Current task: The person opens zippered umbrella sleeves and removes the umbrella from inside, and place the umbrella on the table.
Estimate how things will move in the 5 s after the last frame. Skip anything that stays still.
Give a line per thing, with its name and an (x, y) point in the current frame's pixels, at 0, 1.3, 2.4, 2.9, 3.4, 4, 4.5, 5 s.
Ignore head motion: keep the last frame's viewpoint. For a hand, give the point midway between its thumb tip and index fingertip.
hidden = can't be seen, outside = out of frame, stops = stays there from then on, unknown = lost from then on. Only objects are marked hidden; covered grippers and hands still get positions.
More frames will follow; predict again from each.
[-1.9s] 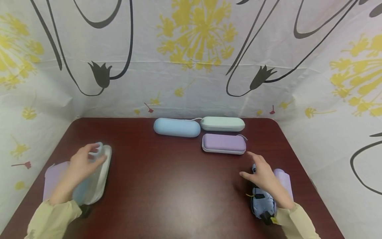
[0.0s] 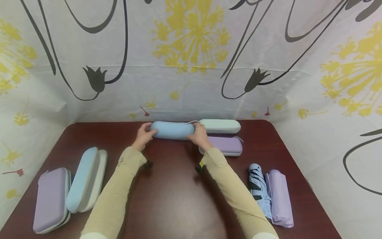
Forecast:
light blue rounded zip case: (173, 131) (167, 142) (168, 161) stops
left hand: (157, 127) (151, 140) (152, 157) (160, 160) (157, 160) (153, 159) stops
right hand: (194, 130) (187, 141) (191, 158) (194, 152) stops

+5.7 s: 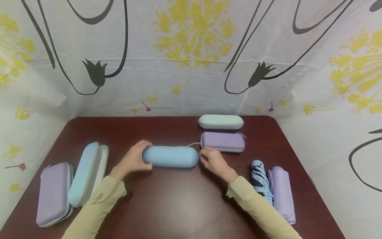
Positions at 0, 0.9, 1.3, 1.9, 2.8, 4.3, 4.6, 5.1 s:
light blue rounded zip case: (170, 157) (168, 156) (169, 156) (169, 158) (168, 160) (169, 162) (170, 163) (172, 165)
left hand: (155, 155) (155, 159) (155, 161) (158, 167) (163, 173) (172, 146) (170, 148) (168, 151)
right hand: (204, 156) (195, 162) (191, 162) (185, 164) (182, 166) (185, 165) (187, 165) (191, 167)

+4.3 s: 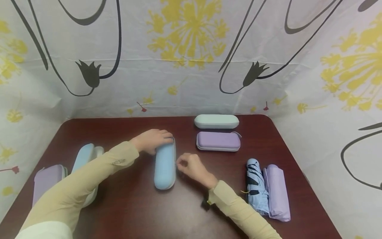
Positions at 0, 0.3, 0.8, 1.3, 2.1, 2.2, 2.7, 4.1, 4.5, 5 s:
light blue rounded zip case: (165, 163) (166, 163) (168, 166) (171, 165) (173, 164) (174, 162) (175, 159) (174, 159) stops
left hand: (168, 146) (166, 148) (164, 151) (163, 153) (162, 157) (162, 157) (162, 157) (159, 159) stops
right hand: (181, 165) (183, 165) (187, 167) (195, 170) (205, 172) (205, 173) (202, 175) (174, 174) (173, 173) (192, 152)

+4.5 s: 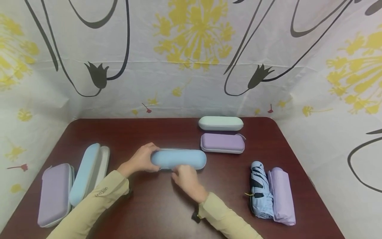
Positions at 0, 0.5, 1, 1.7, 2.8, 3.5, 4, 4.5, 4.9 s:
light blue rounded zip case: (178, 159) (176, 159) (176, 164) (170, 171) (166, 170) (164, 170) stops
left hand: (164, 159) (164, 159) (164, 155) (172, 147) (166, 166) (163, 164) stops
right hand: (178, 173) (196, 153) (196, 168) (179, 187) (176, 164) (175, 154) (174, 154) (176, 155) (177, 155)

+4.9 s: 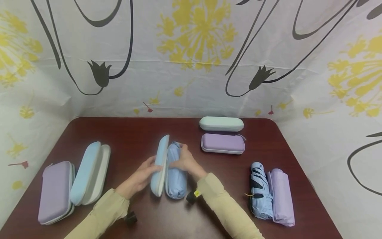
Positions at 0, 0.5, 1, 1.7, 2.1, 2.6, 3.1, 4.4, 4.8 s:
light blue flat-topped zip case: (90, 174) (90, 174) (90, 174) (90, 174) (83, 174) (79, 175) stops
blue and black patterned umbrella: (260, 191) (260, 191) (260, 191) (260, 191) (270, 189) (277, 190) (278, 191) (281, 195) (281, 195)
light blue rounded zip case: (164, 167) (164, 168) (149, 168) (132, 164) (124, 163) (119, 161) (118, 161) (113, 162) (113, 162)
plain blue folded umbrella: (176, 171) (179, 169) (211, 175) (243, 192) (248, 193) (256, 195) (256, 195) (249, 197) (249, 197)
wide lavender zip case: (56, 193) (56, 193) (56, 193) (56, 193) (52, 193) stops
lavender folded umbrella: (281, 197) (281, 197) (281, 197) (281, 197) (286, 193) (295, 195) (296, 196) stops
left hand: (164, 162) (163, 163) (144, 162) (127, 158) (120, 157) (116, 156) (115, 157) (181, 138) (201, 134)
right hand: (178, 154) (184, 152) (214, 158) (245, 174) (249, 175) (258, 177) (257, 177) (249, 163) (245, 144)

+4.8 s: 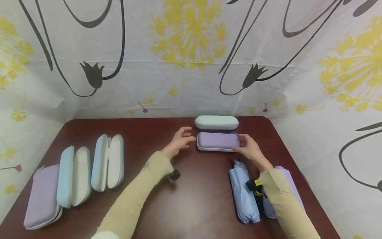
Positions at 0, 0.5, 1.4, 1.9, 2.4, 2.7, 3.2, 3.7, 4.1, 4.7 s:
purple zip case with loop: (218, 141) (218, 141) (211, 143) (194, 144) (185, 150) (182, 156) (177, 164) stops
left hand: (196, 133) (204, 134) (198, 138) (181, 140) (171, 147) (167, 153) (163, 161) (164, 163) stops
right hand: (240, 142) (239, 139) (231, 140) (214, 141) (206, 146) (204, 153) (201, 162) (204, 157) (200, 154) (200, 155)

